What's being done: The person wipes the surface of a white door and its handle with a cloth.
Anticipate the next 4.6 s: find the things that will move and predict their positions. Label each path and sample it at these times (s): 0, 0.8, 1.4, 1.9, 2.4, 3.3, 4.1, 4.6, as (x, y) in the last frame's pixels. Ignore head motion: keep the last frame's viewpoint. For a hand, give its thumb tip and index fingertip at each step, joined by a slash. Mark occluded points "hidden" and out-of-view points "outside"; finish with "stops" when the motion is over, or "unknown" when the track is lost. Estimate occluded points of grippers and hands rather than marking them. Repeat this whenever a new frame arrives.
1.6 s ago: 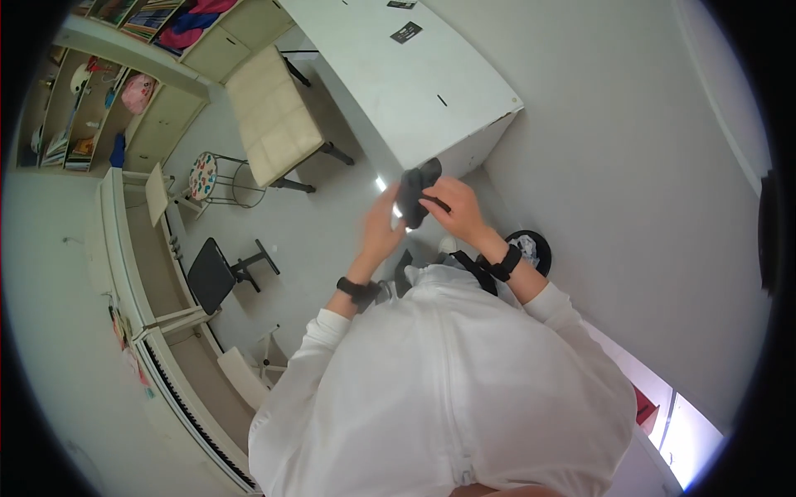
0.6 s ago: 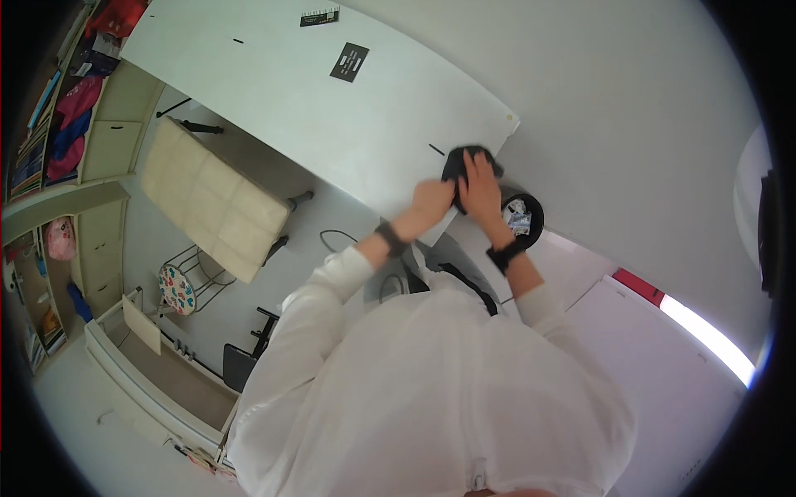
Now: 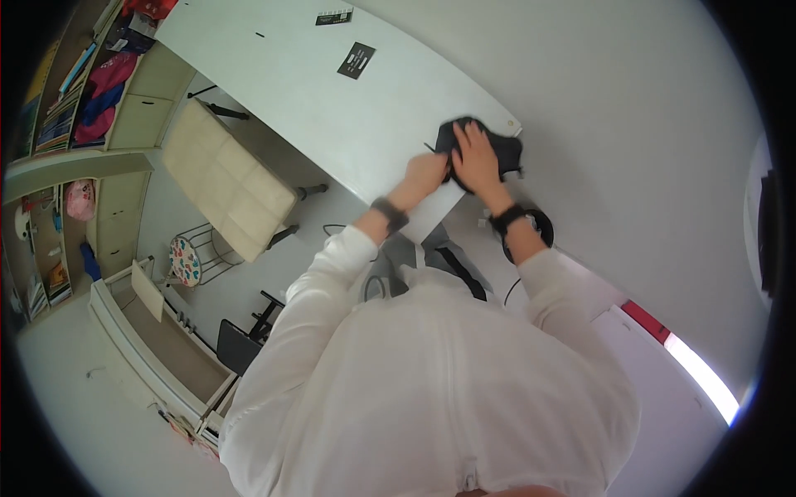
dark gray cloth: (478, 152) (445, 163) (424, 170) (401, 172) (408, 172) (296, 92) (298, 105) (309, 107)
left hand: (446, 168)/(442, 167) (418, 197)/(411, 196) (377, 201)/(374, 194) (332, 148)/(337, 136) (382, 169)/(387, 139) (294, 101)/(296, 76) (294, 117)/(301, 100) (308, 113)/(314, 93)
right hand: (455, 152)/(458, 126) (428, 178)/(427, 148) (390, 183)/(390, 152) (449, 164)/(453, 155) (423, 185)/(435, 163) (291, 96)/(305, 69) (298, 106)/(307, 86) (318, 102)/(321, 82)

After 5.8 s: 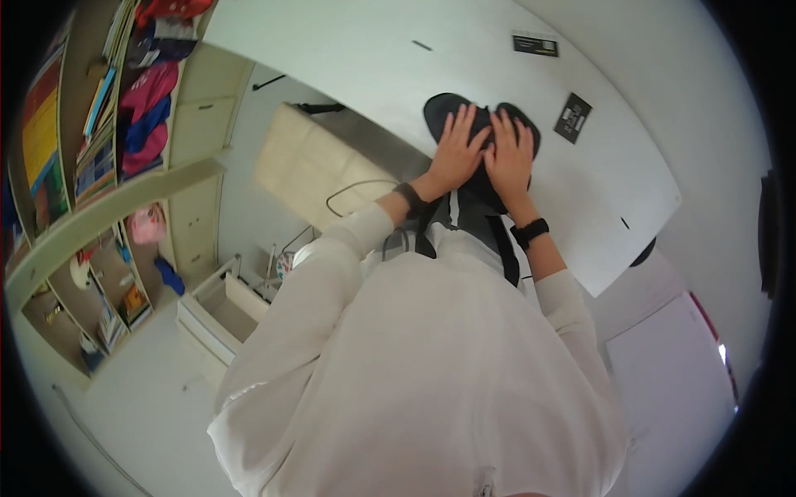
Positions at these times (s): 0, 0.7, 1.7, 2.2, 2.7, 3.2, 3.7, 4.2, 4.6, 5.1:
dark gray cloth: (484, 143) (491, 150) (445, 131) (557, 219) (503, 166) (395, 100) (424, 119) (526, 188) (574, 233) (494, 169)
left hand: (483, 152)/(486, 127) (477, 169)/(498, 147) (436, 150)/(442, 118) (534, 247)/(561, 225) (478, 193)/(508, 171) (392, 130)/(389, 92) (418, 148)/(418, 111) (512, 215)/(527, 183) (556, 254)/(581, 236) (480, 193)/(492, 158)
right hand: (494, 146)/(495, 117) (503, 164)/(518, 136) (442, 144)/(458, 118) (555, 236)/(580, 220) (501, 180)/(524, 156) (395, 106)/(397, 74) (422, 128)/(431, 99) (527, 200)/(544, 180) (574, 241)/(595, 230) (492, 176)/(506, 155)

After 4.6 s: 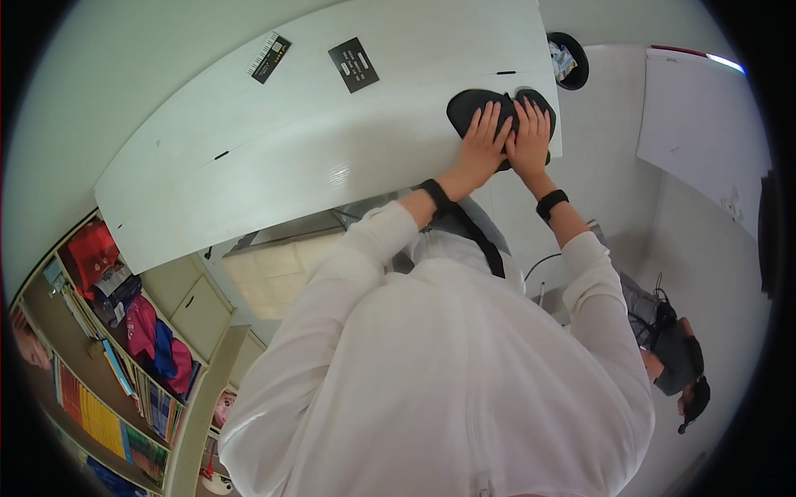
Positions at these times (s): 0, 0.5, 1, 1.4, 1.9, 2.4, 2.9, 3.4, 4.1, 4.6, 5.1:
dark gray cloth: (504, 124) (384, 154) (526, 122) (424, 137) (405, 130) (473, 118) (357, 139) (255, 184) (318, 153) (242, 180) (209, 203)
left hand: (509, 157)/(510, 121) (398, 179)/(375, 148) (533, 156)/(534, 119) (423, 171)/(420, 135) (421, 160)/(403, 126) (480, 149)/(483, 113) (362, 157)/(352, 126) (268, 196)/(248, 179) (325, 172)/(320, 141) (251, 194)/(237, 169) (220, 211)/(201, 193)
right hand: (511, 131)/(517, 103) (388, 161)/(377, 136) (534, 129)/(538, 102) (425, 142)/(425, 116) (414, 143)/(402, 111) (483, 124)/(489, 95) (363, 143)/(356, 110) (260, 187)/(243, 164) (329, 176)/(319, 132) (244, 195)/(224, 158) (217, 211)/(191, 190)

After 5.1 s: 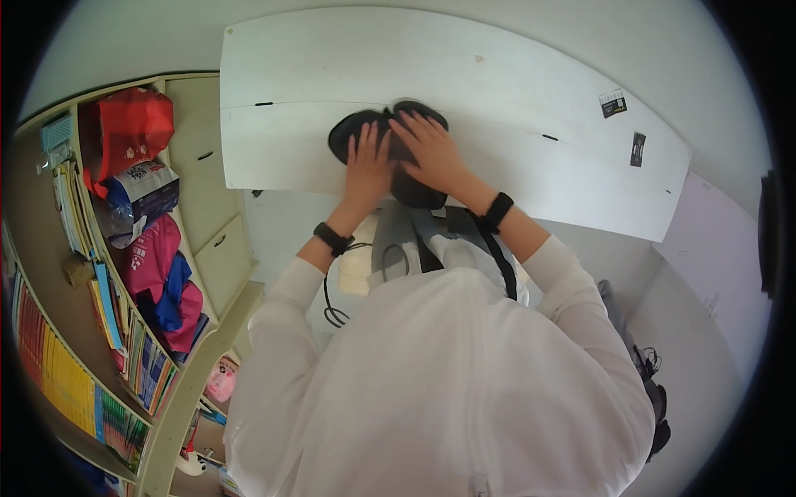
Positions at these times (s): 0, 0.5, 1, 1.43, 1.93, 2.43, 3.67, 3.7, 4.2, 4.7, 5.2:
dark gray cloth: (397, 149) (506, 172) (415, 154) (445, 167) (455, 173) (448, 167) (526, 172) (526, 171) (503, 168) (437, 156) (300, 156)
left hand: (394, 163)/(386, 131) (501, 193)/(517, 168) (405, 183)/(399, 148) (433, 202)/(446, 169) (441, 205)/(456, 179) (433, 193)/(448, 170) (519, 200)/(535, 173) (519, 198)/(534, 171) (492, 202)/(511, 175) (433, 187)/(442, 161) (310, 178)/(297, 159)
right hand: (406, 164)/(393, 123) (517, 191)/(529, 161) (403, 169)/(398, 133) (452, 185)/(454, 152) (465, 192)/(464, 162) (462, 185)/(457, 153) (531, 188)/(546, 166) (530, 186)/(545, 164) (501, 192)/(518, 159) (446, 179)/(446, 144) (315, 169)/(287, 147)

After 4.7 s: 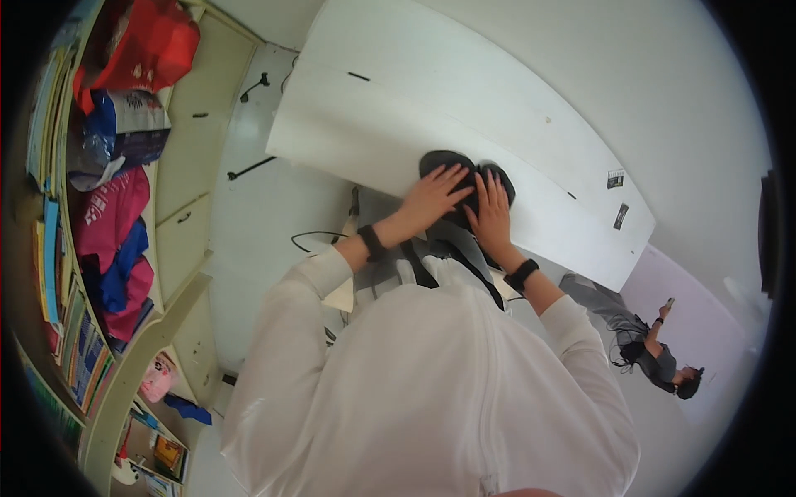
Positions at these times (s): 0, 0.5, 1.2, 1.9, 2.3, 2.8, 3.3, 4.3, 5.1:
dark gray cloth: (465, 185) (341, 146) (341, 159) (346, 164) (328, 146) (318, 142) (362, 122) (323, 104) (314, 123)
left hand: (452, 212)/(470, 190) (339, 172)/(335, 148) (335, 182)/(328, 162) (333, 195)/(327, 172) (317, 171)/(315, 150) (321, 165)/(311, 136) (366, 133)/(364, 97) (318, 100)/(310, 65) (297, 128)/(296, 90)
right hand: (466, 208)/(479, 176) (354, 164)/(336, 132) (355, 173)/(334, 150) (357, 183)/(334, 160) (341, 174)/(321, 145) (331, 166)/(319, 132) (378, 136)/(376, 100) (321, 90)/(317, 63) (308, 124)/(306, 93)

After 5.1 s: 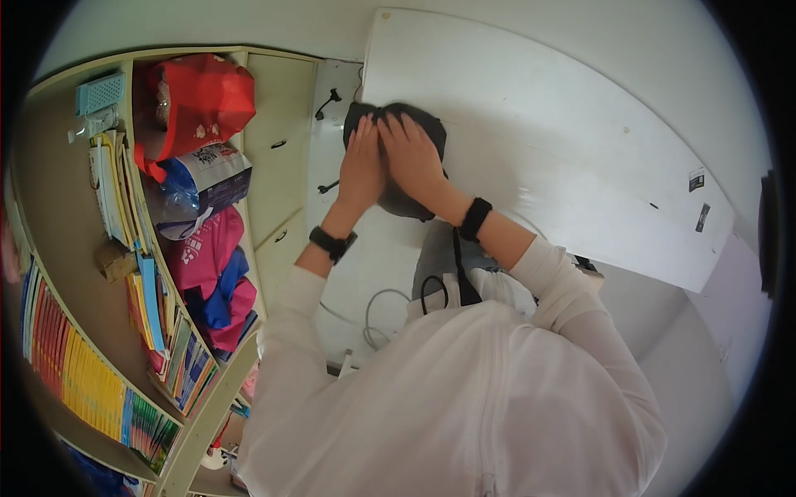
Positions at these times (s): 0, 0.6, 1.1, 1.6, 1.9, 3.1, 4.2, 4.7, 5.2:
dark gray cloth: (397, 154) (395, 152) (394, 154) (470, 170) (491, 92) (572, 117) (579, 136) (527, 97) (608, 130)
left hand: (381, 159)/(372, 124) (382, 145)/(373, 115) (383, 149)/(371, 119) (473, 189)/(469, 151) (498, 90)/(490, 51) (575, 132)/(573, 94) (577, 143)/(584, 110) (518, 98)/(514, 68) (610, 141)/(615, 110)
right hand: (391, 156)/(382, 126) (391, 141)/(382, 111) (387, 143)/(379, 116) (478, 189)/(479, 157) (502, 83)/(501, 48) (581, 123)/(587, 94) (584, 144)/(598, 117) (525, 92)/(529, 64) (615, 136)/(629, 114)

